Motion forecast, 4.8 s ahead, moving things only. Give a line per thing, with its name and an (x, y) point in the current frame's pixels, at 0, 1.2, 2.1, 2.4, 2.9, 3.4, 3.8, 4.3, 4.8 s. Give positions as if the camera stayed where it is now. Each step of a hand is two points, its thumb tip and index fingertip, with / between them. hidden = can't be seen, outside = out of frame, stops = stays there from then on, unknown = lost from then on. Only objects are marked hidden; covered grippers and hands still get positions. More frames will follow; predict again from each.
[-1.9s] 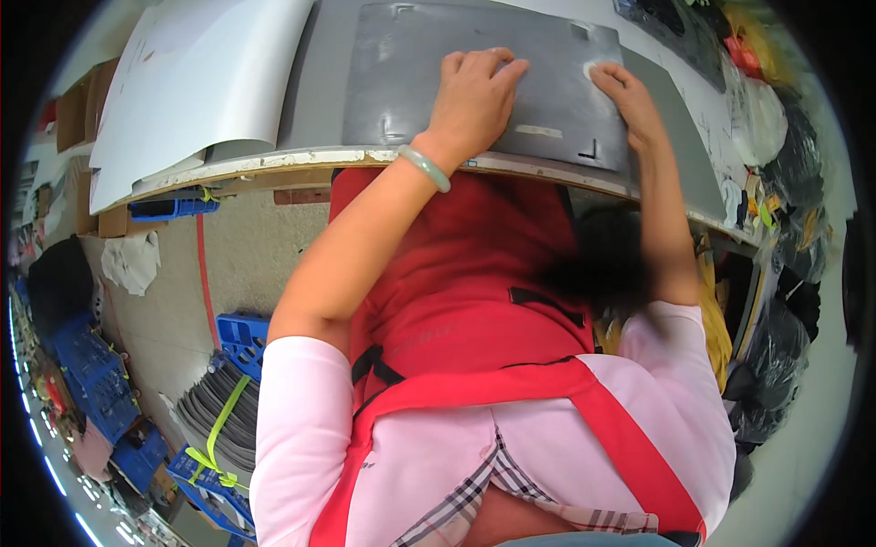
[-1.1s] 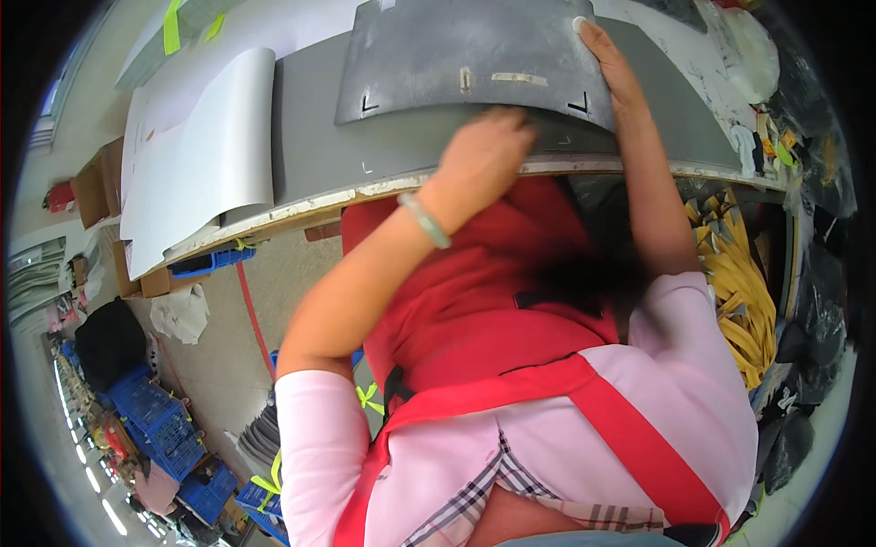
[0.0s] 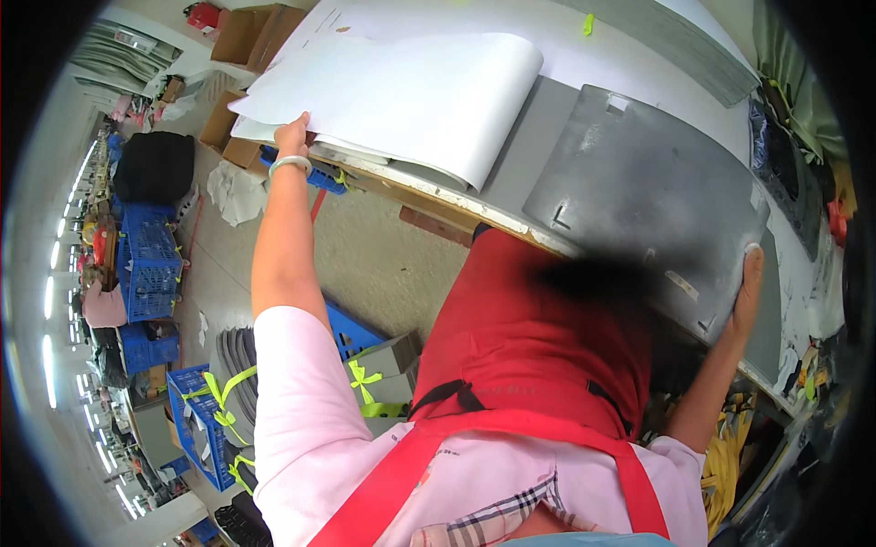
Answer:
gray slotted marking template: (650, 198) (620, 202) stops
small white tailor's chalk: (753, 249) (714, 226) (713, 232) (713, 232) (711, 230) (715, 233) (688, 284) (681, 296) (697, 284)
left hand: (307, 110)/(303, 114) (554, 235)/(561, 220) (549, 233)/(555, 221) (551, 233)/(557, 219) (549, 231)/(553, 218) (647, 231)/(643, 222) (651, 222)/(657, 208) stops
right hand: (752, 251)/(742, 236) (714, 225)/(715, 233) (715, 233)/(716, 243) (716, 235)/(718, 244) (715, 232)/(717, 240) (714, 234)/(715, 239) (693, 286)/(692, 284) (686, 298)/(689, 291) (698, 284)/(700, 282)

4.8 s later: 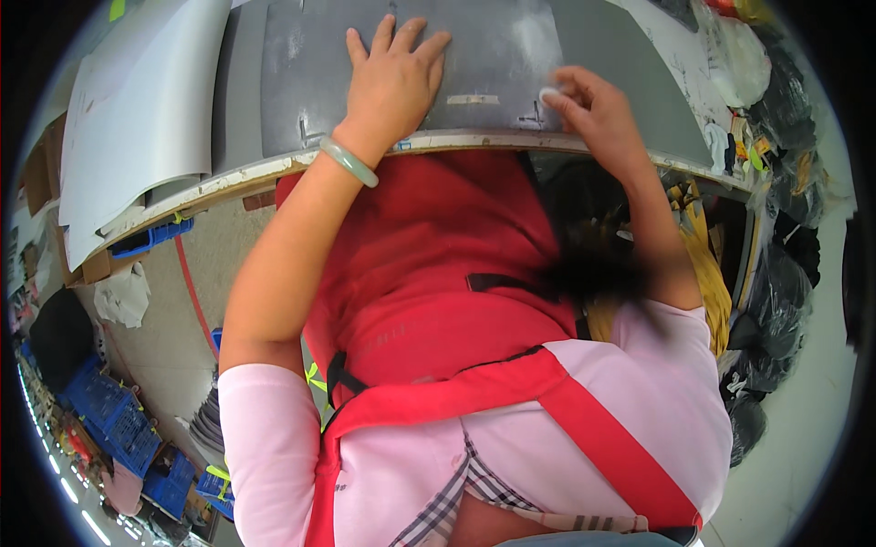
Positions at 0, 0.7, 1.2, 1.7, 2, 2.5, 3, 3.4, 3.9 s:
small white tailor's chalk: (547, 96) outside outside outside outside outside (316, 118) (318, 120) (327, 127)
left hand: (438, 58)/(444, 34) (448, 68)/(447, 42) (446, 67)/(447, 39) (455, 68)/(451, 37) (457, 68)/(451, 37) (457, 66)/(449, 37) (462, 69)/(449, 37) (457, 66)/(448, 34) (467, 72)/(458, 38)
right hand: (548, 96)/(551, 92) outside outside outside outside outside (313, 111)/(324, 109) (320, 116)/(326, 107) (326, 133)/(329, 120)

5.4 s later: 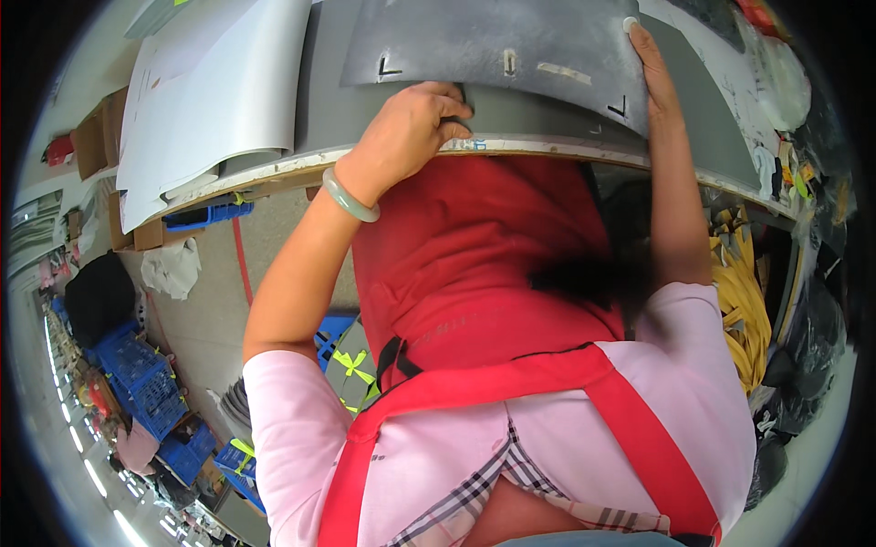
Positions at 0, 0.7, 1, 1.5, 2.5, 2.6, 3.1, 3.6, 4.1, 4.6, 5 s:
gray slotted marking template: (504, 38) (500, 38) (500, 39) (513, 27) (550, 35) (548, 44) (548, 62) (488, 51) (486, 68) stops
small white tailor's chalk: (630, 25) (626, 25) (625, 25) (642, 25) (694, 90) (694, 89) (679, 80) (602, 28) (595, 31) (594, 36) (593, 38)
gray sheet with white backing: (493, 116) (485, 111) (482, 112) (482, 110) outside (315, 22) (246, 94) (217, 102) stops
left hand: (466, 129)/(463, 113) (458, 123)/(456, 114) (456, 124)/(458, 113) (507, 125)/(540, 101) outside (173, 33)/(187, 28) (172, 170)/(177, 177) (327, 114)/(327, 102) (406, 139)/(402, 127) stops
right hand: (631, 29)/(612, 24) (629, 29)/(618, 22) (626, 29)/(615, 23) (643, 25)/(624, 13) (688, 93)/(671, 78) (690, 92)/(673, 75) (681, 83)/(667, 72) (602, 29)/(604, 31) (601, 33)/(603, 40) stops

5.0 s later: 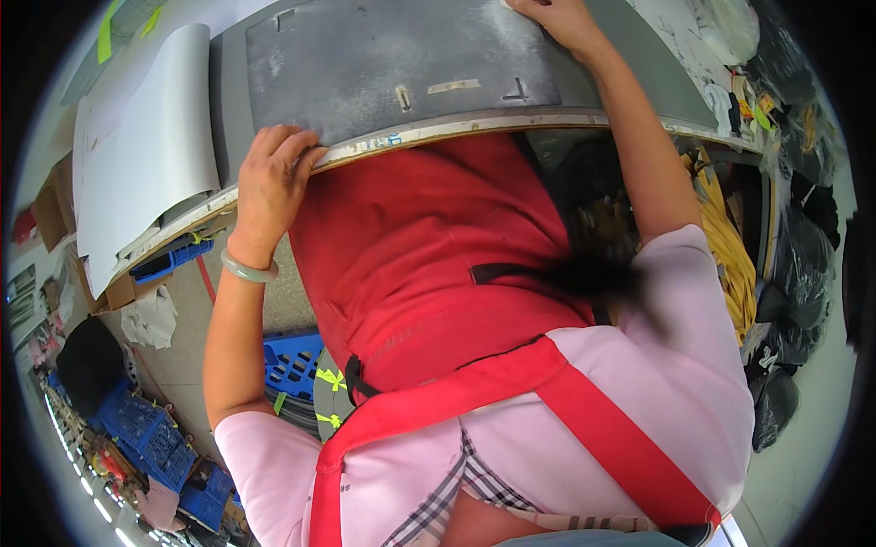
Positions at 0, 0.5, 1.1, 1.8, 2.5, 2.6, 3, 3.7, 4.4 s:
small white tailor's chalk: (505, 3) outside (523, 46) (528, 83) outside outside outside (293, 11) (298, 14)
left hand: (317, 151)/(312, 137) (359, 126)/(354, 115) (428, 50)/(425, 35) (428, 49)/(423, 26) (426, 56)/(425, 30) (427, 57)/(425, 30) (426, 56)/(425, 30) (433, 52)/(430, 25) (437, 52)/(427, 29)
right hand: (511, 0)/(519, 5) (516, 1)/(520, 4) (528, 45)/(528, 46) (532, 84)/(536, 81) outside outside outside (292, 9)/(300, 3) (288, 7)/(301, 7)

